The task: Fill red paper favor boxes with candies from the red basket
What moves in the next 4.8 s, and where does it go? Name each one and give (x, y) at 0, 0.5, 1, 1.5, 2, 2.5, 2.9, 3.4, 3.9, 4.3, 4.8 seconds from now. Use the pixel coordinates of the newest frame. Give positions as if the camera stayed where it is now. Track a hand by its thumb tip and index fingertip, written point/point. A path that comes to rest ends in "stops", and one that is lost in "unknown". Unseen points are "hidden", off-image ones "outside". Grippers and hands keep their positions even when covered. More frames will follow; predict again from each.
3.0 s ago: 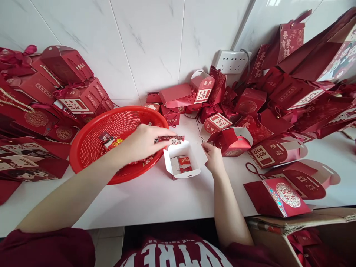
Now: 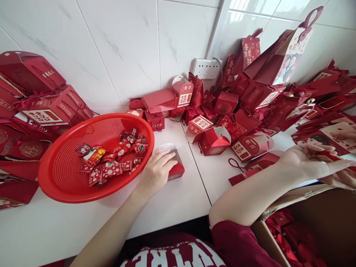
red favor box with rounded flaps: (174, 165) (162, 171) stops
red and white floral snack packet: (327, 157) (160, 164) (146, 170) (141, 183) (145, 199) (143, 194) (146, 180) (148, 175) (133, 183) (86, 163) (92, 153)
left hand: (167, 163)/(178, 163) (146, 165)/(156, 157) (141, 172)/(145, 167) (149, 187)/(147, 175) (144, 193)/(146, 190) (148, 195)/(145, 187) (146, 186)/(146, 176) (137, 166)/(147, 175) (130, 184)/(133, 171) (82, 166)/(81, 155) (94, 161)/(91, 151)
right hand: (294, 123)/(291, 127) (167, 168)/(155, 157) (151, 169)/(154, 170) (152, 184)/(147, 178) (158, 196)/(151, 198) (157, 197)/(152, 204) (155, 182)/(151, 170) (159, 166)/(159, 157) (167, 163)/(166, 161) (170, 159)/(169, 157) (170, 159)/(169, 157)

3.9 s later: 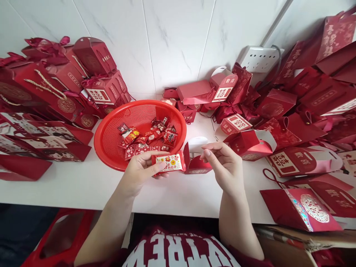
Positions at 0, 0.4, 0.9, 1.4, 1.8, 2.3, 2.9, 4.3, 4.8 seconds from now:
red and white floral snack packet: (169, 162) (133, 135) (136, 128) (177, 145) (183, 149) (183, 149) (187, 153) hidden hidden
left hand: (168, 162)/(168, 152) (131, 137)/(129, 128) (138, 135)/(135, 126) (175, 145)/(175, 140) (177, 145)/(182, 145) (173, 142)/(169, 158) (178, 148)/(174, 159) (173, 155)/(173, 146) (181, 163)/(184, 165)
right hand: (205, 151)/(203, 149) (208, 149)/(206, 147) (207, 148)/(206, 146) (174, 156)/(174, 137) (182, 154)/(179, 143) (178, 157)/(179, 141) (181, 157)/(180, 147) unknown

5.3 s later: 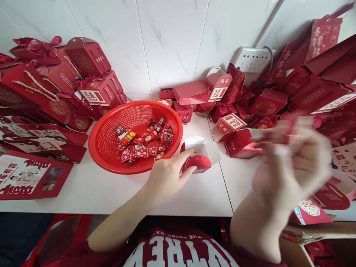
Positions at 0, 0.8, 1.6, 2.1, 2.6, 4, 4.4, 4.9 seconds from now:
red favor box with rounded flaps: (197, 157) (196, 159) (190, 160) (188, 163) (193, 164) (195, 159) (197, 157) (194, 158)
small red candy packet: (281, 133) (197, 154) (190, 156) (187, 161) (191, 161) hidden hidden hidden
left hand: (193, 168)/(191, 154) (188, 177)/(190, 179) (183, 174)/(190, 172) (183, 176)/(190, 173) (184, 179)/(190, 176) (197, 174)/(198, 161) (191, 166)/(195, 153) (195, 166)/(192, 146)
right hand: (241, 145)/(248, 131) (213, 150)/(211, 142) (199, 155)/(191, 155) (196, 156)/(192, 161) (204, 163)/(199, 166) (203, 174)/(199, 162) (198, 158)/(204, 132) (201, 161)/(194, 154)

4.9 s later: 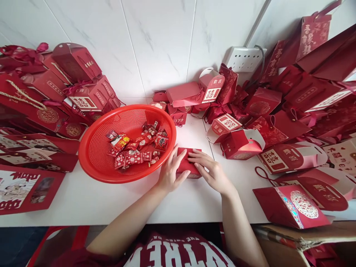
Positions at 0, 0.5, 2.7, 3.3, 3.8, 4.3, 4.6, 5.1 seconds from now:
red favor box with rounded flaps: (189, 163) (195, 172) (73, 202) (73, 202) (77, 197) (70, 168) (75, 166) (72, 162)
red gift bag with couple picture: (27, 190) (27, 190) (0, 196) (1, 182) (14, 188) stops
red plastic basket: (127, 144) (127, 144) (127, 144) (127, 144) (128, 148) (136, 149) (136, 149) (132, 147)
left hand: (189, 171)/(186, 151) (193, 195)/(196, 176) (15, 205)/outside (9, 190)/outside (82, 209)/(17, 220) (85, 176)/(38, 175) (92, 175)/(42, 173) (150, 182)/(155, 172)
right hand: (196, 166)/(188, 160) (204, 170)/(200, 170) (198, 168)/(198, 171) (196, 168)/(196, 170) (152, 177)/(151, 167) (160, 179)/(160, 170) (160, 180)/(159, 170) (240, 118)/(238, 116)

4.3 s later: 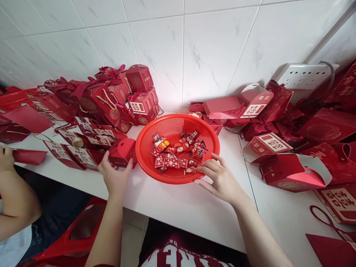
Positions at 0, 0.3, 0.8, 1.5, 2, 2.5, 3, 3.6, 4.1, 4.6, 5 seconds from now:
red favor box with rounded flaps: (122, 153) (125, 152) (129, 148) stops
red favor box with cord handle: (215, 125) (215, 125) (215, 125) (215, 125) (215, 125) (215, 125) (215, 125) (215, 125) (212, 120) (220, 101) (259, 173)
tall red gift box with ribbon: (222, 108) (222, 108) (222, 108) (222, 108) (221, 103) (248, 103) (276, 113) (237, 123) (246, 125) stops
left hand: (132, 161)/(107, 152) (136, 162)/(108, 152) (186, 181)/(193, 172) (187, 177)/(193, 171) (186, 178)/(193, 172) (187, 177)/(194, 171) (188, 178)/(194, 171) (187, 177)/(192, 171) (187, 177)/(193, 171) (187, 177)/(194, 171) (190, 180)/(198, 174)
right hand: (196, 180)/(196, 172) (196, 181)/(195, 172) (298, 136)/(294, 133) (246, 134)/(243, 133) (221, 110)/(216, 105) (271, 103)/(269, 98) (298, 120)/(303, 115) (241, 131)/(242, 129) (212, 115)/(213, 111) (236, 95)/(233, 88) (263, 151)/(257, 156)

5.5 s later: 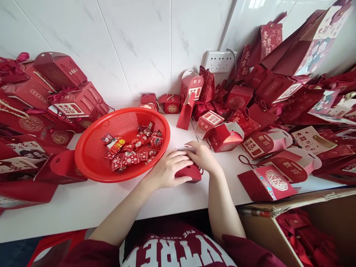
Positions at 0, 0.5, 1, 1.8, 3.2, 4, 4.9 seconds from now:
red favor box with cord handle: (189, 169) (184, 157) (180, 152) (185, 151) (187, 156) (186, 157) (193, 158)
left hand: (191, 177)/(195, 164) (183, 171)/(186, 171) (183, 165)/(190, 165) (178, 164)/(189, 156) (188, 169)/(179, 143) (190, 172)/(181, 148) (186, 166)/(180, 147)
right hand: (186, 150)/(183, 150) (189, 142)/(197, 145) (186, 153)/(180, 156) (191, 145)/(188, 137) (188, 173)/(198, 149) (196, 162)/(202, 145) (199, 166)/(201, 157)

